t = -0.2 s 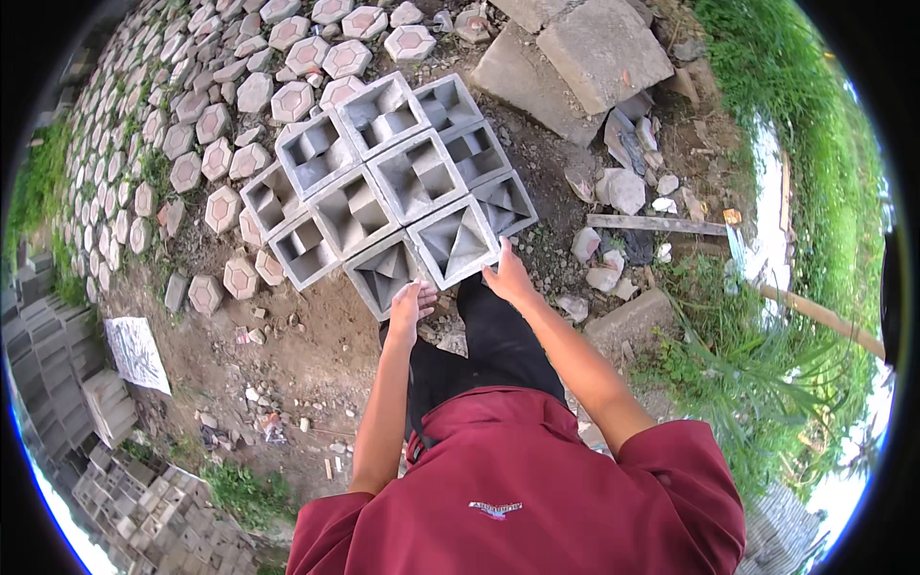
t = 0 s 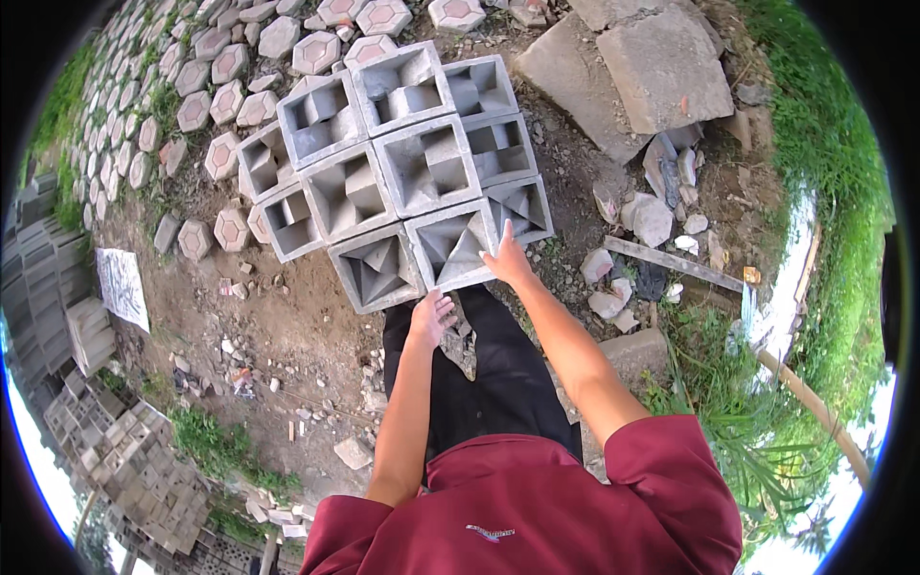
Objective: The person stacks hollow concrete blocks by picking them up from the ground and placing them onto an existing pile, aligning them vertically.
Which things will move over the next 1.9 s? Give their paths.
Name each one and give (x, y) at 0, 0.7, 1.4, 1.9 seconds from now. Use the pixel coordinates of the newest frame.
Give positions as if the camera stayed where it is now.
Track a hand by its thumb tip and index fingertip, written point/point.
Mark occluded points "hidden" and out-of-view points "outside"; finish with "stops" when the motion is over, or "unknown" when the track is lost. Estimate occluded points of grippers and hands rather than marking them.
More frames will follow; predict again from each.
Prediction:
square concrete breeze block with diagonal pattern: (454, 246) (460, 249) (403, 338) (258, 431)
left hand: (434, 285)/(440, 292) (466, 282)/(461, 280) (346, 338)/(377, 315) (238, 443)/(244, 419)
right hand: (482, 253)/(511, 217) (494, 254)/(501, 220) (455, 347)/(456, 300) (244, 386)/(250, 381)

